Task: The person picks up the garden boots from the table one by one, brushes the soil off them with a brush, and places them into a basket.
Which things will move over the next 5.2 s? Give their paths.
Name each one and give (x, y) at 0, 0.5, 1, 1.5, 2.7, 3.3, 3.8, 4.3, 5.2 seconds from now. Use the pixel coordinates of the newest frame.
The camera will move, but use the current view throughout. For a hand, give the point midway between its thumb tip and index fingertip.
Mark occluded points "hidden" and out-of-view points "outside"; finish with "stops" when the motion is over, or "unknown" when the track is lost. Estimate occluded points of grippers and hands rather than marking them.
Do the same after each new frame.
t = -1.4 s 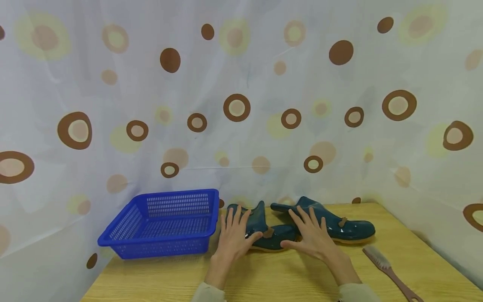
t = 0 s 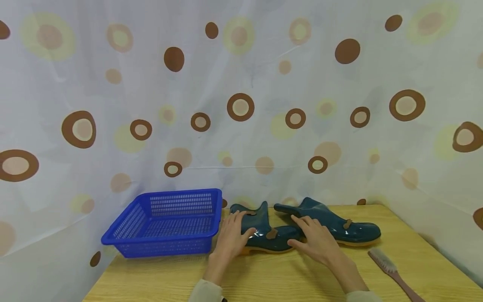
left hand: (256, 217) (253, 217) (250, 214) (248, 215) (238, 216) stops
right hand: (293, 226) (301, 233) (316, 239) (336, 241) (372, 254) (381, 258) (385, 263) (387, 263) (403, 278)

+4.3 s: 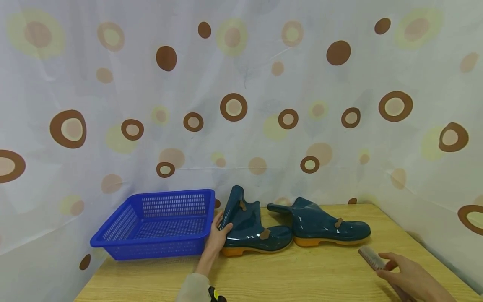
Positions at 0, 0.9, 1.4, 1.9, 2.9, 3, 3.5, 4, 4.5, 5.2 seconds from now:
pink scrubbing brush: (383, 270) (383, 270) (387, 273) (377, 280) (381, 280) (381, 279) (377, 274) (375, 258) (375, 248) (365, 243)
right hand: (377, 260) (392, 275) (395, 279) (396, 280) (390, 284) (388, 283) (381, 276) (378, 259) (376, 248) (370, 239)

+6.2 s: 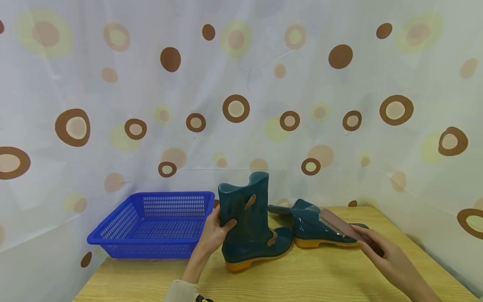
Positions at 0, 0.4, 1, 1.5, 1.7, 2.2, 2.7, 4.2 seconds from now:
pink scrubbing brush: (349, 232) (341, 224) (329, 217) (317, 214) (313, 212) (306, 210) (297, 209) (279, 208)
left hand: (241, 207) (241, 207) (242, 210) (241, 213) (242, 215) (242, 217) stops
right hand: (356, 230) (346, 224) (335, 218) (324, 214) (319, 213) (313, 211) (304, 210) (286, 208)

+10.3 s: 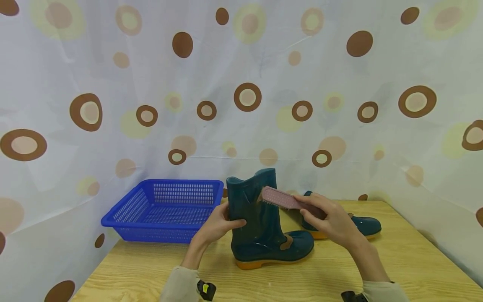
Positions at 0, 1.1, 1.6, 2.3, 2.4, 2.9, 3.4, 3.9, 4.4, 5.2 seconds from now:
pink scrubbing brush: (294, 203) (288, 209) (290, 205) (301, 212) (302, 215) (309, 223) (312, 227) (313, 232) (313, 237) (316, 238)
right hand: (302, 203) (294, 208) (297, 206) (306, 212) (308, 213) (314, 221) (316, 225) (317, 230) (316, 234) (320, 235)

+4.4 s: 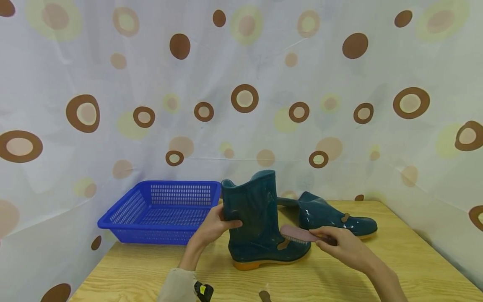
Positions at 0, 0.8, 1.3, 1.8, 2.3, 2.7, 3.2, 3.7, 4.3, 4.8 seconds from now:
pink scrubbing brush: (311, 237) (314, 238) (316, 237) (310, 236) (312, 237) (314, 238) (317, 241) (313, 236) (317, 240) (320, 241)
left hand: (248, 209) (247, 210) (244, 208) (241, 201) stops
right hand: (314, 234) (317, 235) (319, 233) (314, 232) (315, 235) (318, 236) (321, 237) (317, 233) (321, 238) (324, 239)

